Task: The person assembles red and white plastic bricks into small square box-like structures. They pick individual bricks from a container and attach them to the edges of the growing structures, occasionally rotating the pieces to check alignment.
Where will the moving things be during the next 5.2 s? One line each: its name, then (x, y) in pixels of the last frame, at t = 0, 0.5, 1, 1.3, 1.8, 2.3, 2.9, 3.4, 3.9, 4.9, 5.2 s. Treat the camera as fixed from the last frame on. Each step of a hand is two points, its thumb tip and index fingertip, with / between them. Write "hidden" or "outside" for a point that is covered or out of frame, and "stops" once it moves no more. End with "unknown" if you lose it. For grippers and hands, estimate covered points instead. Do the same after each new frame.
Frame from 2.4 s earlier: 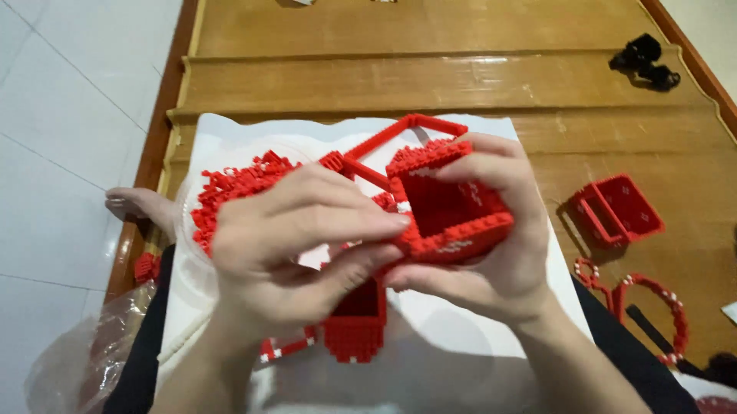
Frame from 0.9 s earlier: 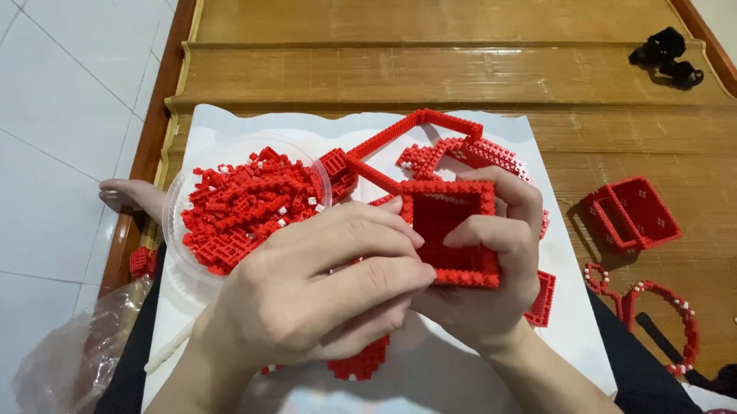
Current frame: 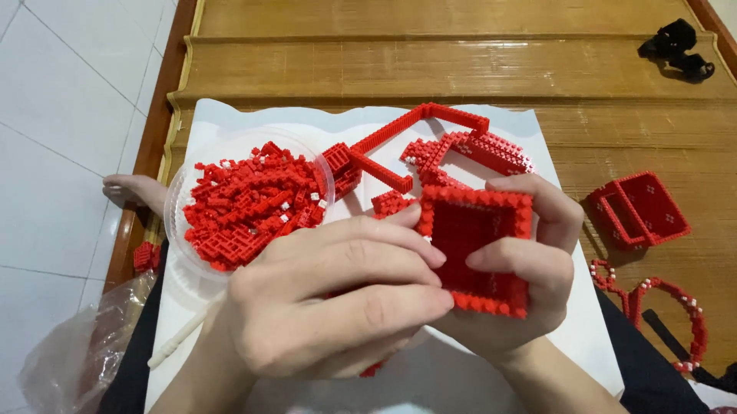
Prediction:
tall red brick box with white patterns: (472, 253) (477, 259) (469, 239) (477, 230) (466, 244) (470, 245) (560, 175) (542, 228) (481, 284) (473, 304) (475, 312)
left hand: (424, 319)/(448, 297) (426, 331)/(452, 310) (446, 336)/(455, 281) (455, 312)/(481, 232) (443, 288)/(476, 229) (445, 296)/(473, 225) (267, 244)/(277, 225) (258, 256)/(248, 264) (254, 235)/(251, 256) (414, 276)/(421, 294) (420, 295)/(432, 306)
right hand: (435, 261)/(485, 255) (447, 258)/(486, 262) (430, 266)/(481, 238) (416, 264)/(489, 213) (436, 274)/(477, 207) (452, 285)/(496, 181) (629, 167)/(507, 98) (573, 232)/(505, 133) (521, 279)/(512, 225) (495, 407)/(522, 272) (512, 406)/(532, 262)

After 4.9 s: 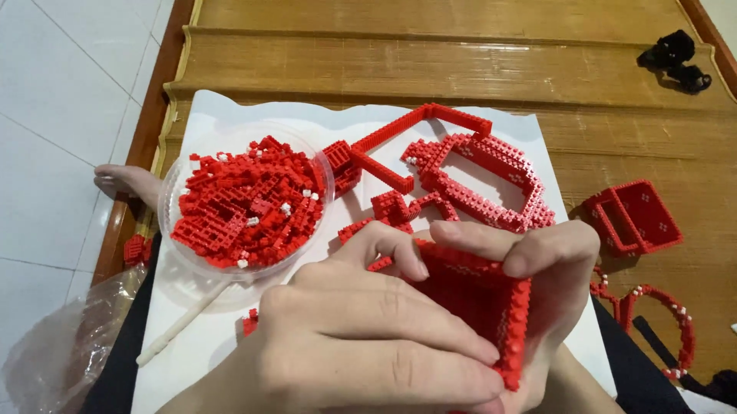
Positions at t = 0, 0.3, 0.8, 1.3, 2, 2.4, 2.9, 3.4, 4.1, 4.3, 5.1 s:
tall red brick box with white patterns: (466, 310) (468, 320) (469, 323) (463, 314) (459, 311) (462, 307) (463, 308) (554, 187) (523, 257) (474, 257) (450, 263)
left hand: (407, 280)/(414, 299) (412, 301)/(425, 311) (374, 292)/(428, 317) (453, 354)/(476, 379) outside/(510, 310) (442, 306)/(487, 263) (433, 343)/(501, 252) (233, 251)/(237, 271) (221, 211)/(226, 239) (251, 221)/(251, 223) (427, 310)/(452, 289)
right hand: outside/(518, 279) outside/(528, 270) outside/(520, 270) outside/(511, 271) (485, 367)/(495, 241) (483, 307)/(471, 214) (492, 294)/(469, 207) (569, 183)/(513, 152) (545, 226)/(498, 162) (535, 249)/(496, 177) (491, 285)/(482, 195)

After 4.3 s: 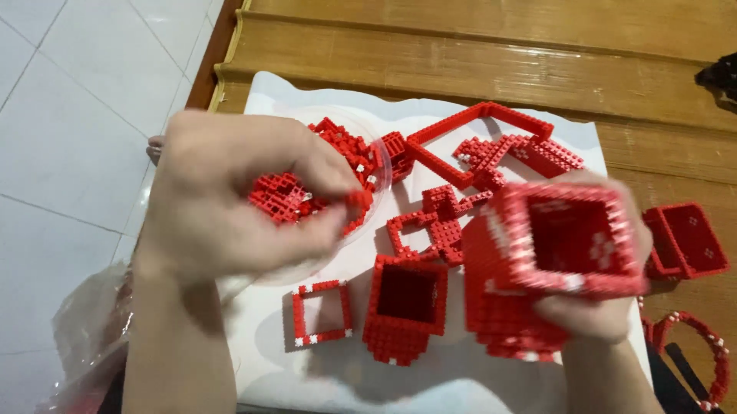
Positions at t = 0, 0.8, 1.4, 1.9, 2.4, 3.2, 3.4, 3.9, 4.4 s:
tall red brick box with white patterns: (547, 262) (540, 263) (549, 266) (545, 268) (540, 268) (556, 273) (555, 269) (560, 276) (587, 359)
left hand: (348, 201)/(350, 203) (541, 304)/(562, 287) (539, 299)/(565, 299) (539, 300)/(564, 292) (547, 310)/(563, 289) (581, 312)/(587, 305) (566, 313)/(584, 299) (553, 341)/(586, 241) outside/(464, 233)
right hand: (622, 260)/(578, 184) (571, 291)/(563, 201) (537, 296)/(554, 203) (522, 288)/(548, 196) (520, 299)/(547, 195) (528, 300)/(549, 199) (529, 300)/(546, 202) (581, 287)/(543, 164) (589, 395)/(646, 359)

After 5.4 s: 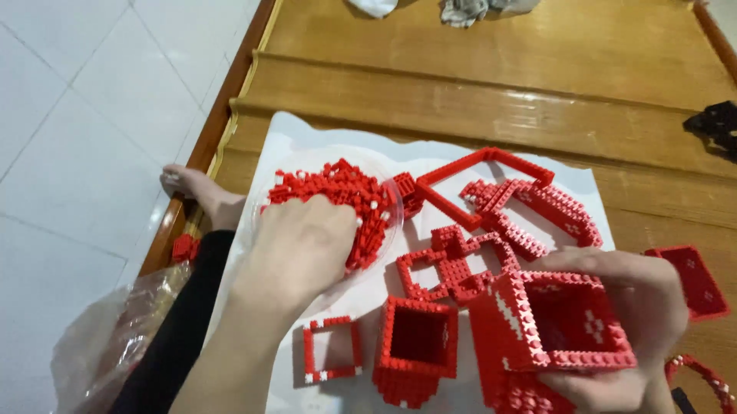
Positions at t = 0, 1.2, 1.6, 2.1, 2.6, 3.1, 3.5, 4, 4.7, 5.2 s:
tall red brick box with white patterns: (547, 339) (531, 344) (534, 345) (537, 346) (529, 344) (530, 342) (527, 346) (525, 347) (525, 344) (528, 341)
left hand: (317, 239)/(326, 249) (315, 244)/(322, 250) (320, 240)/(321, 250) (320, 254)/(317, 259) (306, 241)/(313, 256) (312, 247)/(314, 259) (301, 238)/(331, 272) (322, 240)/(326, 262) (317, 258)/(320, 262) (333, 255)/(348, 264)
right hand: (545, 363)/(593, 272) (522, 360)/(525, 275) (523, 359)/(526, 276) (530, 359)/(534, 272) (521, 356)/(527, 272) (522, 359)/(528, 272) (518, 357)/(528, 271) (519, 360)/(527, 272) (517, 359)/(530, 270) (523, 359)/(535, 269)

